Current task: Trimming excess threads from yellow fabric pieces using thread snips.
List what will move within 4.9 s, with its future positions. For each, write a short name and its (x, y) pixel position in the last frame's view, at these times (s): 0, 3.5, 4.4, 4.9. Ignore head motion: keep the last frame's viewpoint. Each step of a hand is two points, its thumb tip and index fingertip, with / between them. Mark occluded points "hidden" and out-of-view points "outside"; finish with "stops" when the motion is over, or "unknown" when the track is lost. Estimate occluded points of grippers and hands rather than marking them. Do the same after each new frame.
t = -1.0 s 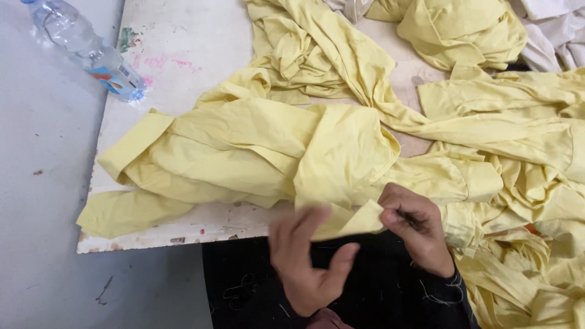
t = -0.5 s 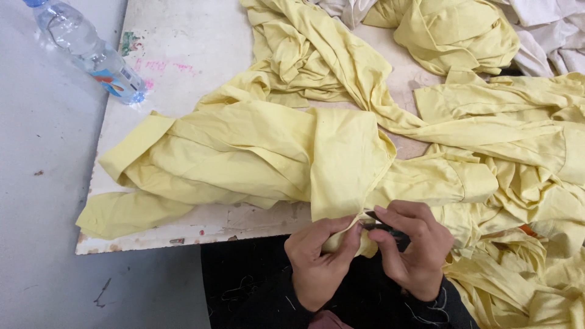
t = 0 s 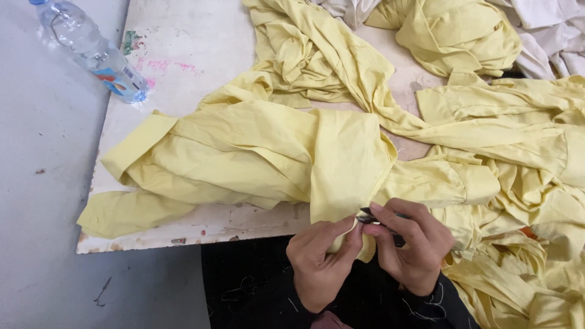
yellow button-up shirt: (274, 155) (318, 149) (291, 161) (313, 152)
black thread snips: (377, 220) hidden (458, 146) (328, 197)
left hand: (360, 225)/(355, 223) (271, 203)/(265, 189) (250, 146)/(249, 153) (247, 117)/(241, 113)

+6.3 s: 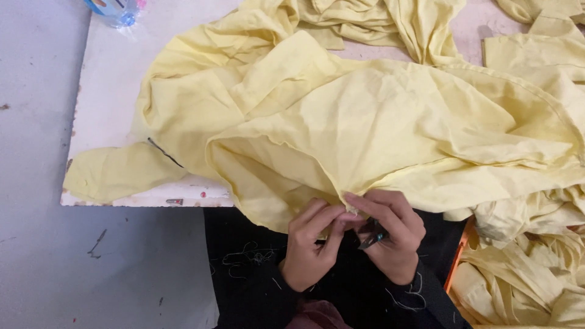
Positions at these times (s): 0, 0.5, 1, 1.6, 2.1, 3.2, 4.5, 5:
yellow button-up shirt: (338, 133) (338, 131) (340, 128) (342, 126) (329, 135) (326, 172) (403, 130) (403, 100)
black thread snips: (372, 238) (402, 289) (349, 228) (350, 220) (461, 256) hidden hidden (345, 98)
left hand: (345, 215)/(349, 212) (348, 201)/(346, 201) (330, 211)/(330, 213) (341, 220)/(339, 222) (190, 164)/(171, 164) (204, 168)/(195, 163) (214, 126)/(183, 95) (278, 49)/(284, 54)
right hand: (346, 213)/(353, 197) (373, 281)/(362, 280) (358, 226)/(339, 219) (356, 216)/(349, 219) (437, 230)/(457, 224) (508, 162)/(526, 136) (559, 193)/(583, 167) (332, 100)/(332, 74)

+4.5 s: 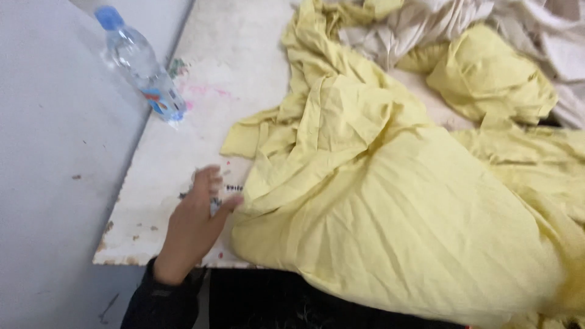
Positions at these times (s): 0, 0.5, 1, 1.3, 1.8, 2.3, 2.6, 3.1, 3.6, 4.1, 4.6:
yellow button-up shirt: (393, 201) (387, 176) (351, 170) (358, 188) (361, 183) (396, 157) (400, 156) (400, 155) (392, 188) (389, 186) (388, 186)
black thread snips: hidden (343, 174) (381, 202) (359, 258) (385, 168) (391, 176) (393, 177) (393, 174) (375, 243) (351, 234) (349, 231)
left hand: (245, 192)/(223, 170) (291, 138)/(295, 141) (255, 133)/(262, 146) (268, 137)/(265, 155) (266, 135)/(257, 139) (362, 192)/(352, 196) (349, 198)/(353, 206) (343, 200)/(347, 206) (339, 198)/(342, 204) (330, 199)/(331, 204) (331, 203)/(331, 208)
right hand: (530, 256)/(541, 232) (333, 175)/(332, 157) (360, 207)/(355, 210) (359, 259)/(335, 253) (362, 168)/(358, 169) (364, 178)/(369, 188) (366, 179)/(373, 181) (366, 174)/(372, 185) (357, 239)/(344, 236) (350, 221)/(336, 221) (345, 213)/(340, 215)

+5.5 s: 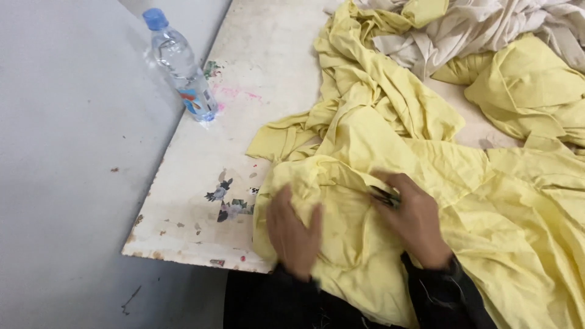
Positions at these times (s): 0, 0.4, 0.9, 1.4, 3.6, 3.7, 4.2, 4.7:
yellow button-up shirt: (402, 174) (390, 205) (393, 210) (396, 212) (372, 229) (374, 235) (381, 233) (387, 225)
black thread snips: (385, 196) (445, 198) (338, 267) (374, 274) hidden hidden (470, 230) (468, 201)
left hand: (318, 212)/(290, 197) (270, 221)/(276, 216) (297, 197)/(299, 213) (260, 185)/(260, 197) (237, 246)/(241, 218) (300, 263)/(300, 222) (315, 227)/(319, 231) (276, 180)/(284, 173)
right hand: (372, 201)/(387, 184) (438, 201)/(425, 176) (323, 272)/(328, 237) (353, 272)/(352, 271) outside outside/(549, 271) (465, 234)/(457, 211) (548, 162)/(561, 145)

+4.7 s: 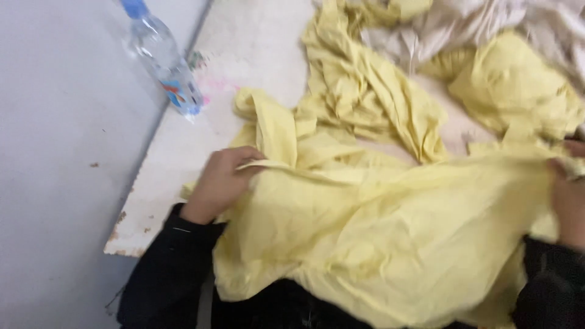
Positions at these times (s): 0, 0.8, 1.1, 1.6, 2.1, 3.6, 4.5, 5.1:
yellow button-up shirt: (375, 219) (384, 184) (387, 170) (388, 157) (394, 169) (373, 174) (370, 166) (383, 187)
black thread snips: (453, 195) (449, 124) (464, 112) (467, 94) (402, 141) (423, 128) (501, 119) (447, 136)
left hand: (264, 174)/(272, 167) (340, 93)/(321, 133) (317, 65)/(323, 129) (355, 92)/(352, 112) (379, 90)/(370, 124) (390, 115)/(366, 102) (275, 63)/(249, 91) (397, 127)/(400, 116)
right hand: (529, 157)/(541, 141) (408, 131)/(406, 138) (417, 118)/(416, 126) (434, 89)/(430, 83) (375, 113)/(385, 110) (386, 135)/(386, 128) (456, 137)/(460, 125) (407, 155)/(423, 156)

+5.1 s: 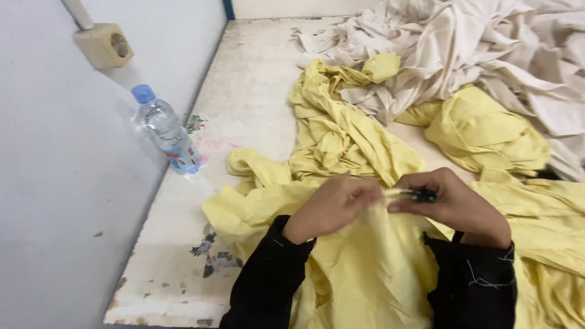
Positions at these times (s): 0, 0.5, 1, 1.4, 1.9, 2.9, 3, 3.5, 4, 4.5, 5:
yellow button-up shirt: (366, 251) (363, 252) (372, 251) (351, 262) (358, 265) (354, 265) (354, 266) (351, 268) (348, 267) stops
black thread snips: (420, 195) (536, 231) outside (540, 305) outside (425, 312) (442, 327) outside (432, 322) outside (411, 316)
left hand: (375, 191)/(378, 178) (241, 146)/(234, 155) (294, 158)/(275, 152) (237, 215)/(231, 200) (391, 276)/(413, 303) (388, 308)/outside (390, 308)/outside (391, 313)/outside (385, 316)/outside (384, 314)/(359, 304) (350, 297)/(370, 296)
right hand: (388, 213)/(402, 213) (492, 239)/(496, 228) (546, 218)/(551, 218) (521, 270)/(511, 280) (501, 309)/(512, 312) (421, 322)/(430, 308) outside/(431, 300) (421, 323)/(413, 320) outside/(429, 302) (428, 306)/(423, 301) (392, 326)/(404, 287)

